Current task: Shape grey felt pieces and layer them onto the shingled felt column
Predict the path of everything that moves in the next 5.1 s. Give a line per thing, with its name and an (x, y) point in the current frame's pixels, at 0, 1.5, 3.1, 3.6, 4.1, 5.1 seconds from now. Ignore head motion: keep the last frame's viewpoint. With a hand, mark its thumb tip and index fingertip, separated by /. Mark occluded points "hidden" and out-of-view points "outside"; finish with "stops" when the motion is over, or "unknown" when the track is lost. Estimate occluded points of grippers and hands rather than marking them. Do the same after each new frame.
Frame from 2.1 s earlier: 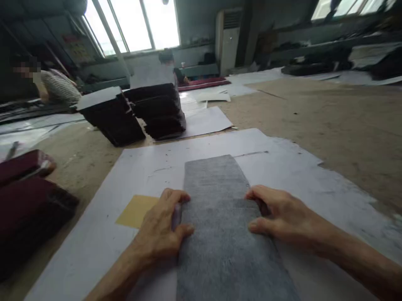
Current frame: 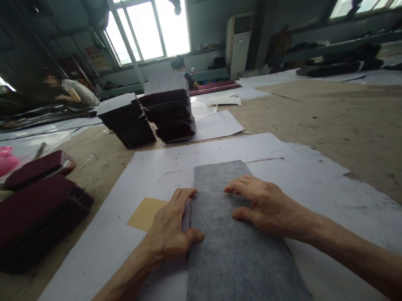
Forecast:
grey felt pieces: (236, 247) (242, 267) hidden hidden hidden hidden
left hand: (200, 232)/(198, 194) (205, 244)/(201, 238) unknown
right hand: (239, 210)/(226, 194) (276, 244)/(269, 236) unknown

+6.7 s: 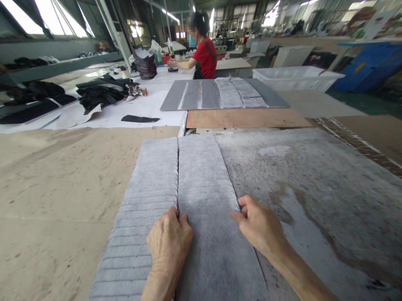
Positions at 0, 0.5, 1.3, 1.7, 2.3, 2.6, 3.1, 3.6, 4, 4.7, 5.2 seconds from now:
grey felt pieces: (215, 247) (217, 255) (217, 262) (216, 262) (217, 261) (217, 260) (216, 261) (217, 259) (218, 255) stops
left hand: (181, 214)/(180, 222) (200, 242)/(195, 217) (230, 275)/(209, 232) (222, 272)/(209, 232) (226, 274)/(209, 233) (227, 274)/(210, 233) (219, 270)/(208, 232) (222, 272)/(209, 232) (223, 270)/(208, 230) (222, 268)/(209, 230) (218, 266)/(210, 230)
right hand: (235, 211)/(237, 207) (232, 205)/(222, 189) (233, 213)/(226, 202) (237, 218)/(232, 209) (233, 220)/(253, 233) (233, 220)/(250, 233) (233, 222)/(246, 229) (234, 219)/(237, 213) (232, 220)/(241, 219) (233, 221)/(253, 230) (232, 220)/(252, 228)

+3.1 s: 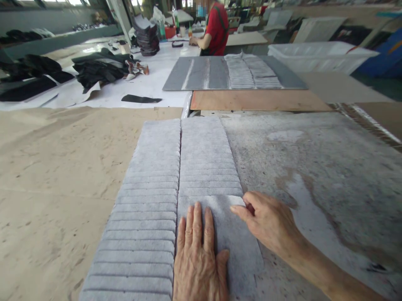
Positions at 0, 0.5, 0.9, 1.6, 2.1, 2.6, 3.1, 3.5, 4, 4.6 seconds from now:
grey felt pieces: (217, 238) (217, 237) (220, 233) (220, 232) (221, 231) (217, 229) (218, 228) (218, 224) (219, 225) (216, 228)
left hand: (219, 247)/(210, 212) (222, 248)/(211, 211) (223, 247)/(210, 209) (222, 245)/(211, 210) (219, 243)/(212, 210) (218, 242)/(211, 210) (217, 242)/(213, 210) (217, 241)/(213, 209) (202, 221)/(209, 205) (191, 192)/(183, 195)
right hand: (237, 204)/(250, 211) (238, 201)/(241, 196) (236, 202)/(246, 201) (237, 203)/(257, 212) (236, 201)/(256, 211) (239, 204)/(254, 214) (242, 198)/(244, 193) (238, 194)/(241, 190) (234, 195)/(249, 201) (234, 195)/(248, 202)

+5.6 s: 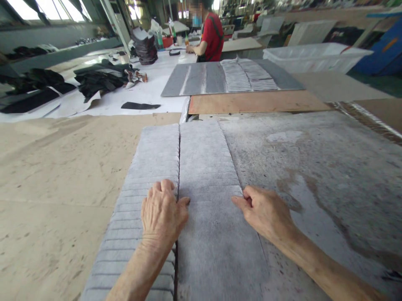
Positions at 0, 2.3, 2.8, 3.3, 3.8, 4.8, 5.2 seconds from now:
grey felt pieces: (217, 234) (215, 251) (217, 244) (218, 242) (219, 247) stops
left hand: (182, 195)/(175, 190) outside/(202, 269) (225, 281)/(209, 242) (216, 273)/(208, 238) (217, 273)/(207, 239) (236, 270)/(215, 225) (219, 277)/(209, 230)
right hand: (236, 197)/(246, 204) (208, 206)/(210, 208) (204, 201)/(211, 206) (210, 201)/(219, 199) (242, 217)/(260, 231) (241, 216)/(253, 225) (228, 243)/(220, 218)

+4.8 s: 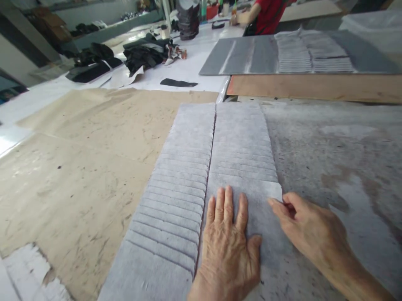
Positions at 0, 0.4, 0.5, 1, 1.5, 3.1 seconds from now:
grey felt pieces: (245, 217) (247, 215) (244, 212) (245, 206) (244, 203) (245, 202)
left hand: (261, 238)/(245, 197) (243, 238)/(239, 200) (226, 240)/(227, 209) (197, 233)/(199, 209) (215, 245)/(219, 222) (235, 284)/(218, 253)
right hand: (273, 198)/(284, 209) (256, 214)/(252, 193) (254, 215)/(250, 195) (231, 221)/(224, 205) (229, 226)/(216, 210) (232, 243)/(229, 222)

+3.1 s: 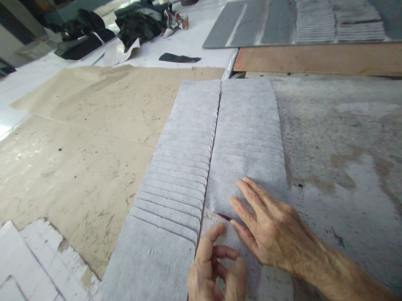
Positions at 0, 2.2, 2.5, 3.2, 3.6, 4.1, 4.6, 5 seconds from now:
grey felt pieces: (248, 184) (236, 185) stops
right hand: (236, 218)/(233, 200) (257, 217)/(257, 188) unknown

